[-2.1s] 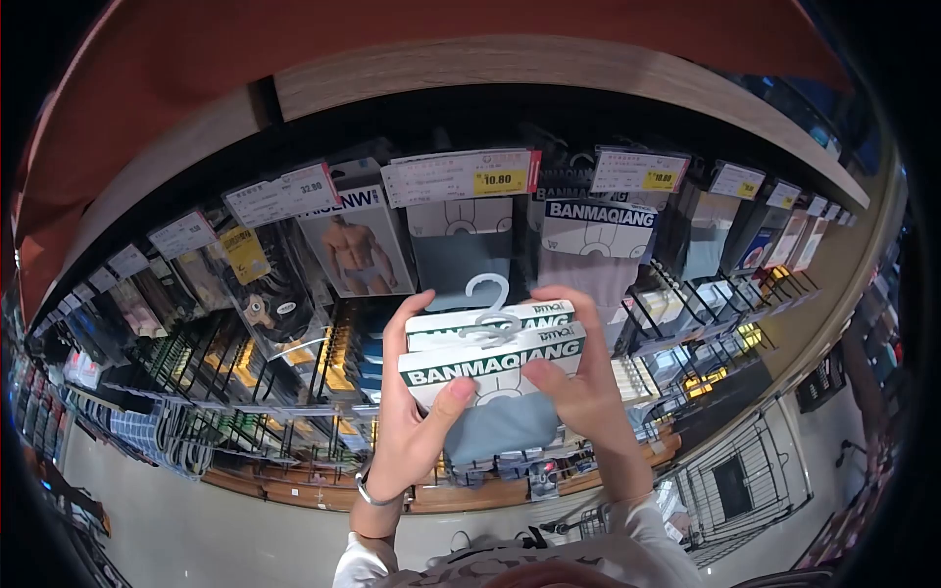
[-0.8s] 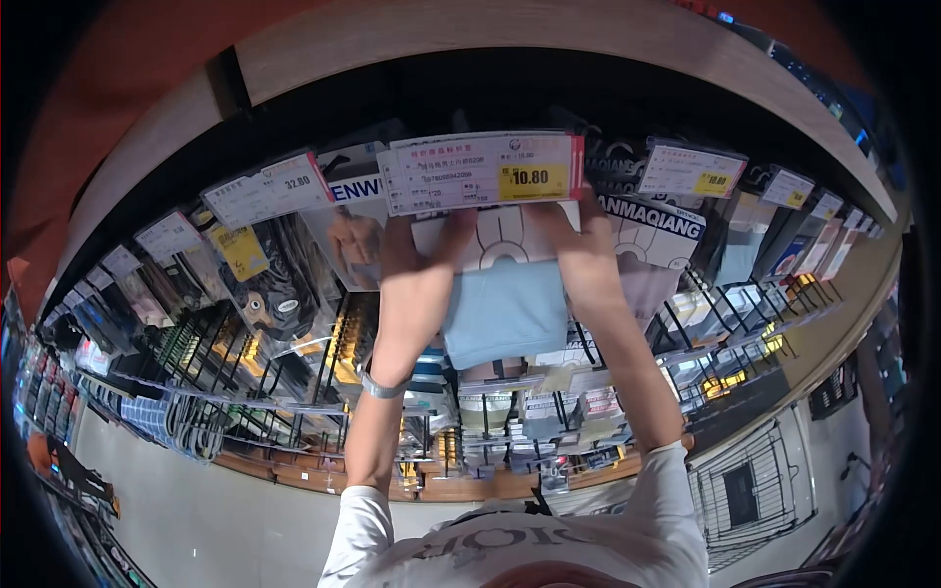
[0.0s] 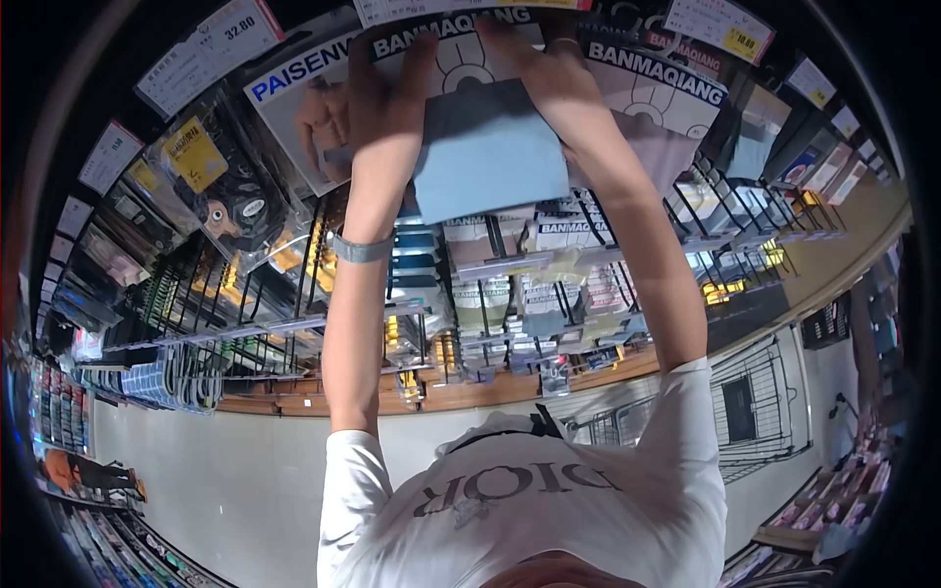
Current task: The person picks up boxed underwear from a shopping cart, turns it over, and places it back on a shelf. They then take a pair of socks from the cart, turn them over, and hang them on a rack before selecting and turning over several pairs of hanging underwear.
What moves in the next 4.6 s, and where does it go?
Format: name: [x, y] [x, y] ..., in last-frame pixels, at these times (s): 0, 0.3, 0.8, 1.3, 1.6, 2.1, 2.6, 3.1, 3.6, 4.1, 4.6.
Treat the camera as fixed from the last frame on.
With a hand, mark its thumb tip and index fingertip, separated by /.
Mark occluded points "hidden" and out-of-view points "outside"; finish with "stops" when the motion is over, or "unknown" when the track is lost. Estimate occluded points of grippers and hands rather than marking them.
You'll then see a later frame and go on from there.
blue BANMAQIANG underwear pack: [478, 118] [476, 152] [498, 187] [469, 129] [484, 139] stops
blue BANMAQIANG underwear pack: hidden [460, 52] [474, 83] hidden hidden hidden hidden hidden hidden hidden hidden
metal shopping cart: [728, 412] [728, 412] [728, 412] [728, 412] [728, 412] [730, 449] [712, 448] [704, 429] stops
gray BANMAQIANG underwear pack: hidden hidden hidden hidden hidden hidden hidden [671, 412] [673, 412] [693, 437] [720, 515]
pale gray BANMAQIANG underwear pack: hidden hidden hidden hidden hidden hidden hidden [699, 421] [689, 424] [691, 464] [724, 560]
left hand: [435, 43]/[401, 28] [437, 93]/[386, 67] [463, 147]/[393, 135] [430, 65]/[382, 51] [506, 221]/[470, 180] [644, 483]/[648, 479] [636, 485]/[633, 483] [669, 418]/[661, 401] [669, 417]/[665, 393] [688, 437]/[691, 432] [715, 511]/[715, 515]
right hand: [489, 47]/[512, 23] [491, 71]/[537, 29] [535, 134]/[567, 104] [513, 59]/[542, 38] [525, 240]/[583, 164] [644, 492]/[651, 486] [623, 507]/[628, 505] [682, 436]/[690, 433] [672, 422]/[682, 414] [689, 468]/[689, 473] [713, 563]/[725, 554]

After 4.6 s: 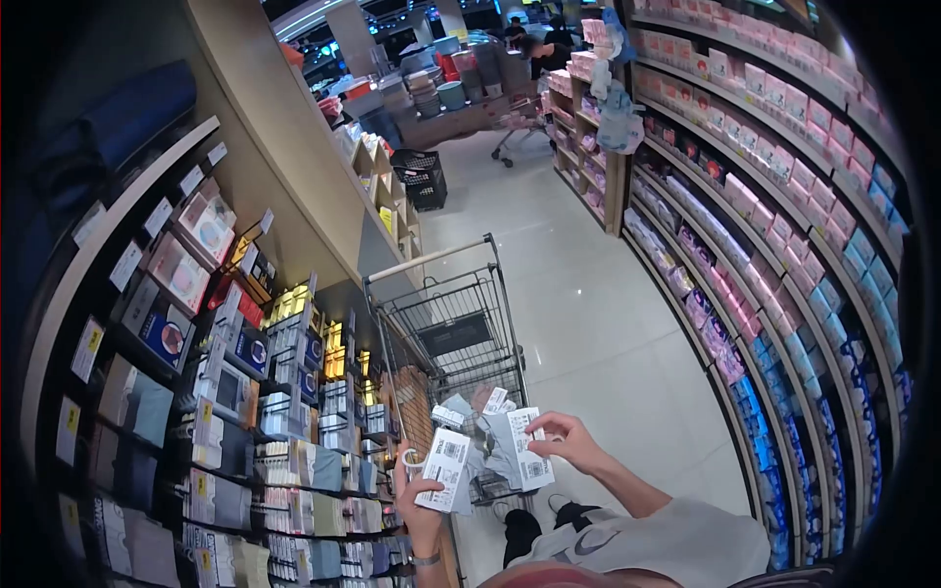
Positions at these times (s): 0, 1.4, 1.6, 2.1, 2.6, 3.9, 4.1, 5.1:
gray BANMAQIANG underwear pack: [448, 473] outside outside outside outside outside outside outside
pale gray BANMAQIANG underwear pack: [518, 448] outside outside outside outside outside outside outside
left hand: [441, 481]/[440, 487] outside outside outside outside outside outside outside
right hand: [532, 449]/[526, 428] outside outside outside outside outside outside outside

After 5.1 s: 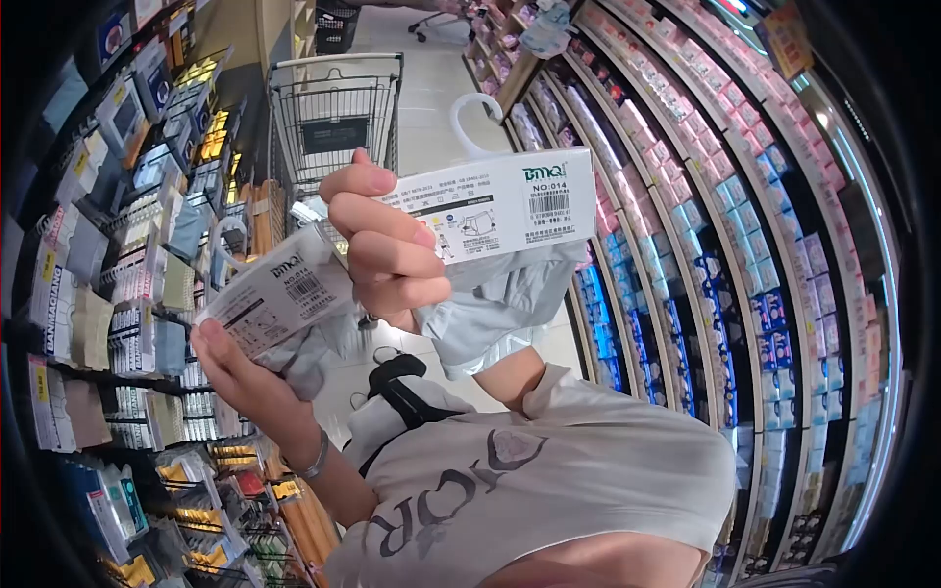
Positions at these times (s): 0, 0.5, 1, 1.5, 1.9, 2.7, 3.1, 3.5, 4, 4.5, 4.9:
metal shopping cart: [335, 154] [335, 154] [335, 154] [335, 154] [335, 154] [335, 154] [335, 154] [335, 154] [335, 154] [335, 154] [360, 87]
gray BANMAQIANG underwear pack: [287, 309] [281, 199] [287, 300] [245, 284] [262, 256] [81, 411] [57, 401] hidden hidden hidden hidden
pale gray BANMAQIANG underwear pack: [493, 247] [450, 142] [332, 262] [317, 265] [334, 254] [104, 409] [84, 403] [71, 410] [69, 402] [79, 400] [79, 400]
left hand: [200, 327]/[213, 310] [152, 222]/[178, 219] [243, 246]/[266, 221] [288, 271]/[273, 276] [321, 297]/[281, 297] [93, 421]/[84, 438] [64, 412]/[54, 427] [57, 426]/[60, 443] [78, 395]/[73, 424] [280, 263]/[283, 256] [336, 226]/[348, 226]
right hand: [359, 160]/[392, 183] [382, 93]/[384, 109] [260, 155]/[268, 186] [296, 185]/[268, 196] [328, 200]/[283, 168] [96, 403]/[74, 374] [71, 396]/[53, 366] [45, 400]/[40, 373] [72, 385]/[80, 377] [307, 254]/[291, 243] [395, 205]/[384, 189]

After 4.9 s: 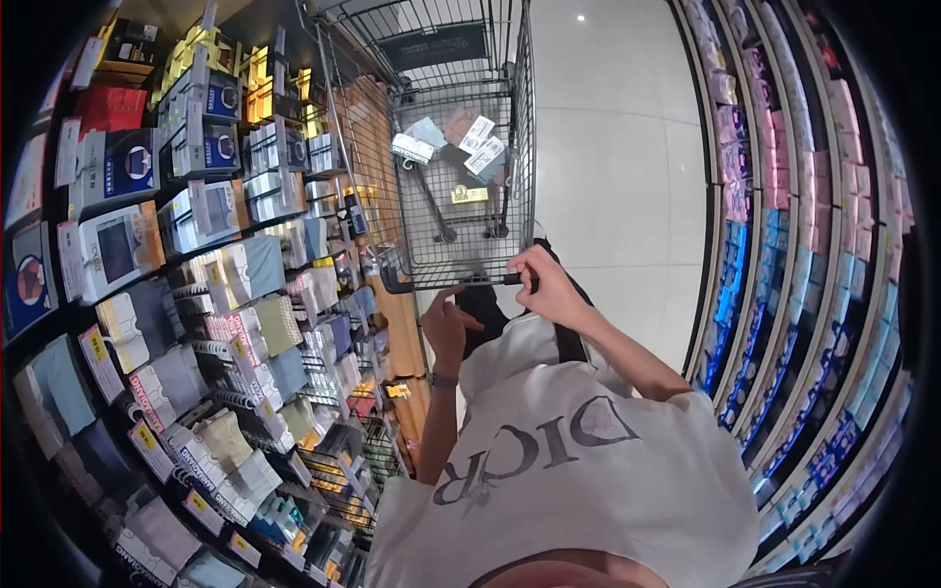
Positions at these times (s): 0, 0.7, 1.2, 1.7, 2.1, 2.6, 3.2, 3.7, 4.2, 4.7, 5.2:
metal shopping cart: [448, 125] [431, 109] stops
pale blue BANMAQIANG underwear pack: [418, 143] [422, 140] [412, 157] [415, 177] [411, 222] [330, 426] [302, 567] [351, 548] [334, 518] stops
blue BANMAQIANG underwear pack: [487, 157] [491, 152] [481, 143] [452, 126] [456, 172] [388, 419] [339, 584] [377, 568] [331, 503] [342, 487] [336, 491]
left hand: [448, 302]/[464, 290] [417, 149]/[417, 157] [407, 161]/[398, 166] [416, 185]/[400, 180] [406, 227]/[397, 203] [368, 433]/[338, 408] [313, 579]/[291, 568] [323, 539]/[323, 517] [352, 540]/[346, 508] [368, 540]/[352, 510] [372, 544]/[354, 509]
right hand: [527, 290]/[512, 268] [475, 158]/[498, 165] [471, 149]/[477, 126] [451, 147]/[452, 131] [467, 244]/[430, 195] [428, 468]/[379, 441] outside/[306, 585] [324, 540]/[323, 529] [302, 498]/[311, 482] [352, 509]/[323, 502] [345, 501]/[313, 493]

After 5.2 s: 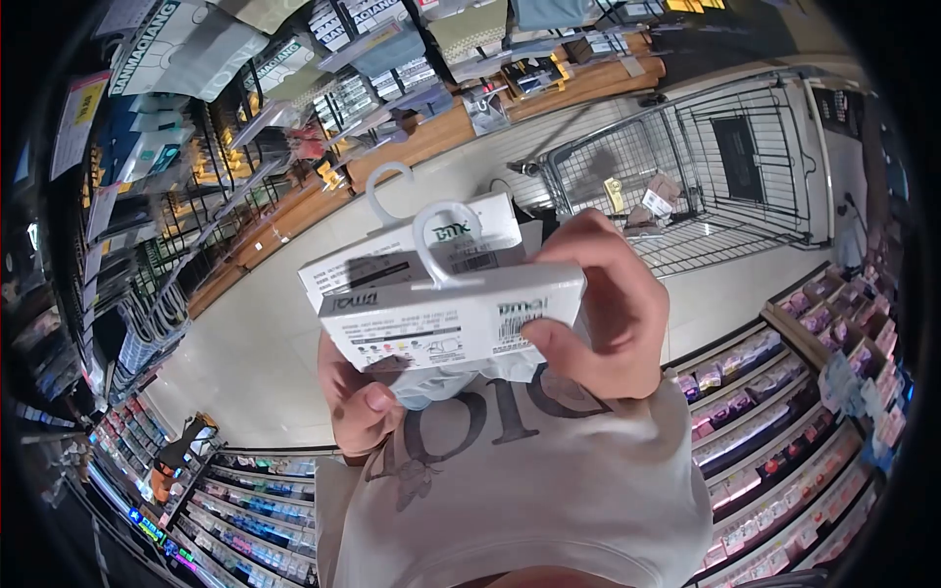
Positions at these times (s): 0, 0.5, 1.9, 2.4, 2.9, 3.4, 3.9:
pale blue BANMAQIANG underwear pack: [448, 331] [454, 297] [427, 337] [331, 284] [58, 352] [74, 337] [86, 326]
blue BANMAQIANG underwear pack: [412, 253] [399, 319] [632, 315] [478, 240] [212, 281] [40, 217] hidden
left hand: [376, 395]/[362, 292] [367, 286]/[422, 254] [432, 369]/[376, 309] [359, 344]/[372, 272] [89, 416]/[88, 371] unknown
right hand: [527, 329]/[528, 263] [507, 231]/[485, 166] [743, 205]/[706, 303] [482, 116]/[522, 150] unknown

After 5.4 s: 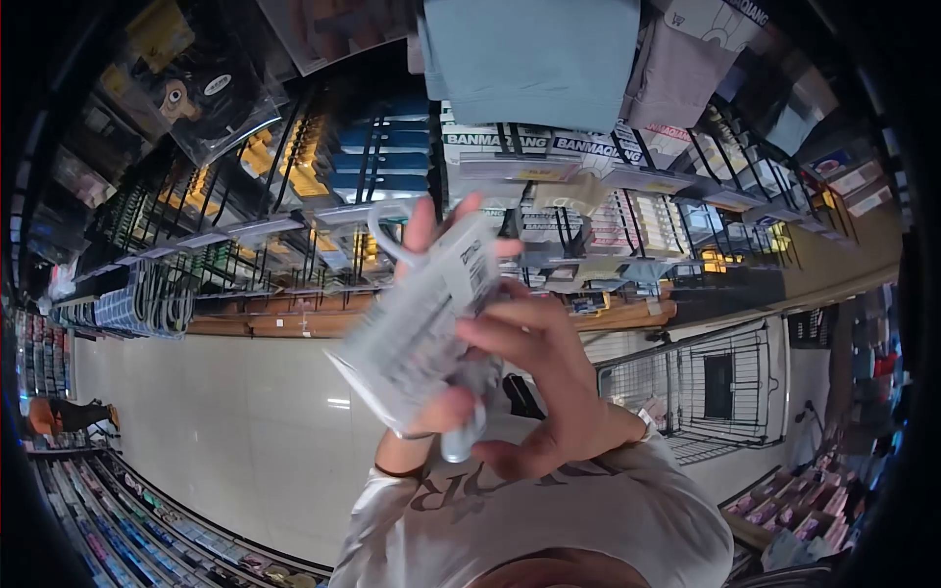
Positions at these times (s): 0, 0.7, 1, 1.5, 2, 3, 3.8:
pale blue BANMAQIANG underwear pack: [426, 331] [539, 213] [513, 226] hidden hidden hidden hidden
left hand: [468, 397]/[424, 205] [512, 197]/[493, 173] [468, 189]/[439, 172] [468, 169]/[440, 159] [559, 334]/[563, 311] [635, 452]/[643, 443] [659, 415]/[660, 406]
right hand: [476, 404]/[480, 316] [572, 196]/[568, 189] [538, 175]/[546, 160] [505, 176]/[521, 162] [550, 343]/[560, 325] [680, 432]/[682, 431] [650, 424]/[645, 431]

